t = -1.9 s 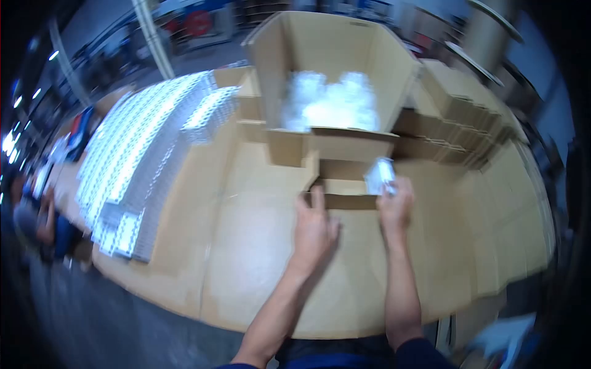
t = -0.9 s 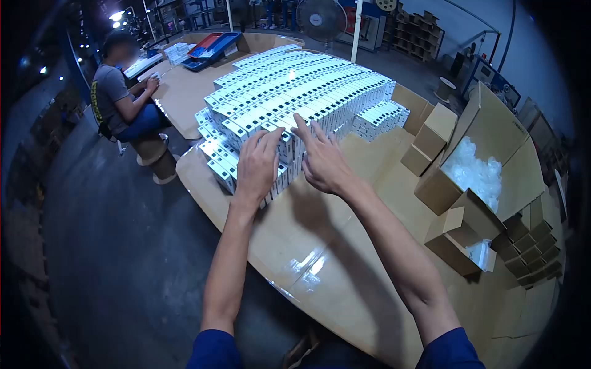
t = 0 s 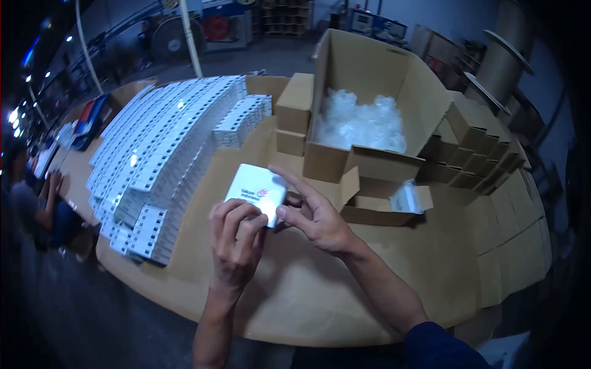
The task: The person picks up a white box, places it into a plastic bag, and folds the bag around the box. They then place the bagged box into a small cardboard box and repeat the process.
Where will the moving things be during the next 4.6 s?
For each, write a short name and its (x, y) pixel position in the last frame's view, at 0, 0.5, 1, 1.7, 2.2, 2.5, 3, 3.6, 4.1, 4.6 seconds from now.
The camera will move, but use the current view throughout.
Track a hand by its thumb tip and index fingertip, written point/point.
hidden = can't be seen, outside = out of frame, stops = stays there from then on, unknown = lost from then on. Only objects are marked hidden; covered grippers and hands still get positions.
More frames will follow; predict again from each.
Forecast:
white box with logo: (257, 193) (414, 118) (404, 106) (409, 107) (415, 125) (447, 207) (433, 271) (425, 295) (426, 290) (409, 288)
clear plastic bag: hidden hidden (368, 102) (381, 109) (389, 145) (390, 220) (406, 285) (393, 309) (392, 296) (392, 298)
left hand: (261, 224)/(263, 217) (350, 111)/(344, 105) (359, 103)/(355, 103) (344, 102)/(332, 87) (382, 130)/(375, 127) (383, 204)/(373, 196) (358, 271)/(359, 271) (399, 299)/(389, 295) (363, 281)/(366, 271) (392, 311)/(390, 304)
right hand: (278, 209)/(268, 178) (405, 135)/(400, 120) (386, 115)/(390, 107) (400, 107)/(394, 111) (398, 139)/(406, 136) (442, 233)/(431, 217) (421, 284)/(419, 281) (407, 311)/(411, 306) (416, 302)/(410, 299) (397, 302)/(394, 298)

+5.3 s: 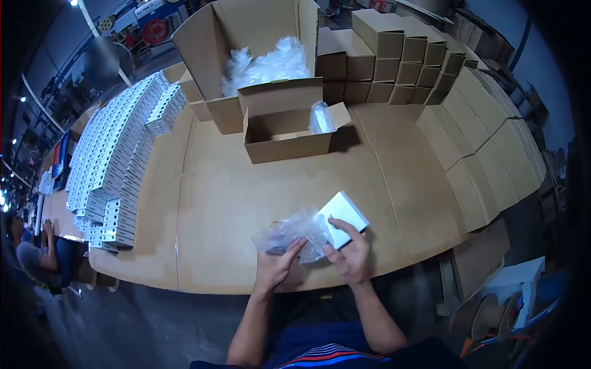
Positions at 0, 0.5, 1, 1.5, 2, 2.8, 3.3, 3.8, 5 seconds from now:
white box with logo: (341, 219) (309, 202) (325, 189) (321, 194) (316, 196) (287, 219) (273, 233) (283, 237) (301, 237)
clear plastic bag: (294, 236) (308, 259) (302, 241) (292, 232) (292, 242) (290, 250) (280, 249) (285, 239) (301, 237)
left hand: (305, 239)/(295, 229) (319, 262)/(298, 240) (276, 235)/(260, 249) (263, 240)/(252, 244) (296, 250)/(290, 232) (279, 243)/(278, 228) (246, 239)/(264, 226) (249, 241)/(254, 217) (276, 227)/(284, 230)
right hand: (320, 250)/(332, 220) (312, 234)/(309, 223) (317, 208)/(318, 205) (315, 218)/(319, 216) (320, 219)/(315, 216) (298, 223)/(291, 218) (295, 236)/(299, 223) (307, 230)/(308, 227) (320, 230)/(307, 226)

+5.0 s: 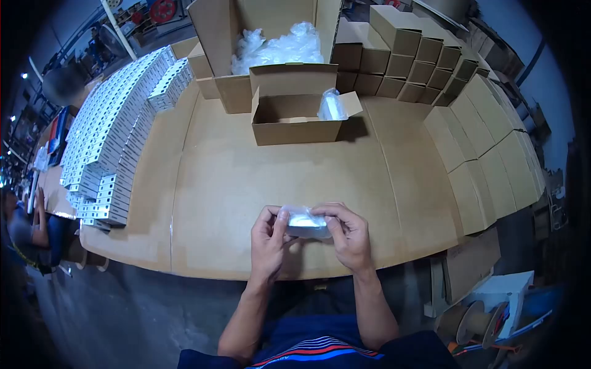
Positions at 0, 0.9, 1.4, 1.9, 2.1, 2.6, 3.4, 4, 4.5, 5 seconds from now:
white box with logo: (307, 223) (305, 229) (311, 221) (306, 157) (327, 92) (323, 98) (326, 107) stops
clear plastic bag: (307, 223) (304, 227) (311, 221) (306, 157) (327, 91) (323, 98) (326, 106) stops
left hand: (281, 211)/(289, 215) (283, 208)/(283, 211) (300, 227)/(301, 212) (279, 170)/(271, 148) (264, 151)/(258, 117) (273, 152)/(258, 118) (275, 148)/(258, 117) (128, 192)/(109, 178) (100, 179)/(89, 161) (105, 189)/(97, 178)
right hand: (326, 217)/(314, 212) (314, 239)/(308, 220) (321, 229)/(316, 210) (329, 164)/(327, 148) (335, 102)/(343, 95) (323, 106)/(329, 98) (321, 125)/(331, 109) (185, 152)/(171, 117) (118, 158)/(99, 144) (113, 166)/(105, 141)

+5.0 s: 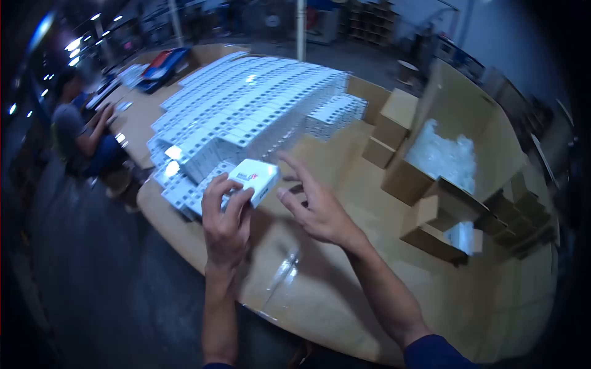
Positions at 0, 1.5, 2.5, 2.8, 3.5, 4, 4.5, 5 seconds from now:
white box with logo: (252, 179) (474, 148) (447, 313) (438, 320) (440, 330) (444, 330) stops
clear plastic bag: hidden (461, 142) (428, 318) (412, 330) (423, 339) (421, 339) (430, 317) (429, 322)
left hand: (246, 206)/(249, 192) (461, 135)/(449, 138) (429, 303)/(423, 308) (416, 317)/(410, 309) (428, 339)/(425, 333) (422, 319)/(421, 316) (420, 331)/(416, 312) (421, 326)/(419, 312)
right hand: (283, 195)/(283, 154) (468, 146)/(464, 156) (425, 335)/(433, 319) (424, 332)/(423, 329) (421, 347)/(428, 341) (427, 343)/(429, 343) (432, 336)/(429, 335) (428, 336)/(427, 335)

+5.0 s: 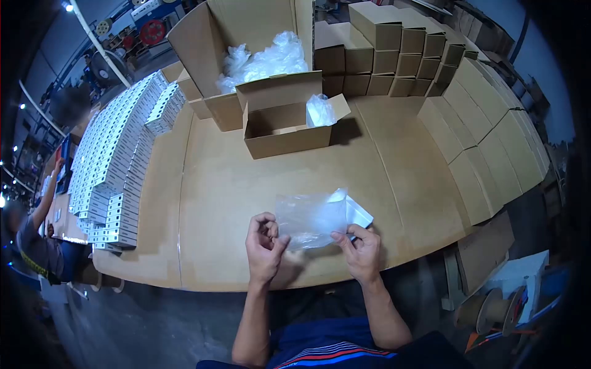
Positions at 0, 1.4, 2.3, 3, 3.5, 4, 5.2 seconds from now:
white box with logo: (351, 213) (307, 212) (304, 220) (309, 232) (307, 233) (309, 240) (300, 225)
clear plastic bag: (311, 220) (310, 244) (303, 242) (305, 231) (307, 232) (308, 239) (295, 227)
left hand: (290, 229)/(279, 216) (316, 253)/(303, 231) (274, 234)/(288, 222) (290, 234)/(285, 211) (287, 227)/(297, 227) (280, 226)/(281, 235) (292, 230)/(280, 218)
right hand: (332, 235)/(336, 234) (332, 209)/(316, 205) (334, 219)/(328, 213) (317, 238)/(320, 217) (334, 229)/(332, 222) (321, 249)/(322, 230) (324, 230)/(320, 222)

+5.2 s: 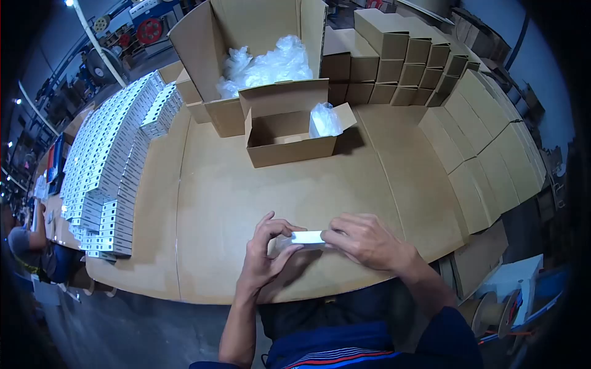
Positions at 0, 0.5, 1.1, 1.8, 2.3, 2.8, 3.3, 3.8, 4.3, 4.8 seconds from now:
white box with logo: (307, 240) (311, 106) (310, 122) (307, 123) stops
clear plastic bag: (303, 242) (309, 101) (310, 118) (306, 120) stops
white box with logo: hidden hidden hidden hidden hidden (93, 198) (107, 191) (262, 60) (271, 46) (291, 55)
clear plastic bag: hidden hidden hidden hidden hidden hidden hidden hidden (252, 57) (262, 96)
left hand: (299, 244)/(288, 233) (259, 173)/(252, 142) (262, 173)/(252, 144) (256, 180)/(242, 146) (103, 213)/(85, 199) (99, 208)/(87, 192) (119, 211)/(109, 203) (228, 76)/(229, 65) (244, 49)/(242, 47) (250, 91)/(240, 83)
right hand: (332, 245)/(329, 238) (319, 123)/(324, 114) (311, 129)/(314, 127) (301, 146)/(319, 123) (165, 182)/(146, 149) (111, 191)/(91, 170) (116, 193)/(115, 174) (263, 75)/(251, 70) (252, 61)/(263, 52) (283, 71)/(285, 74)

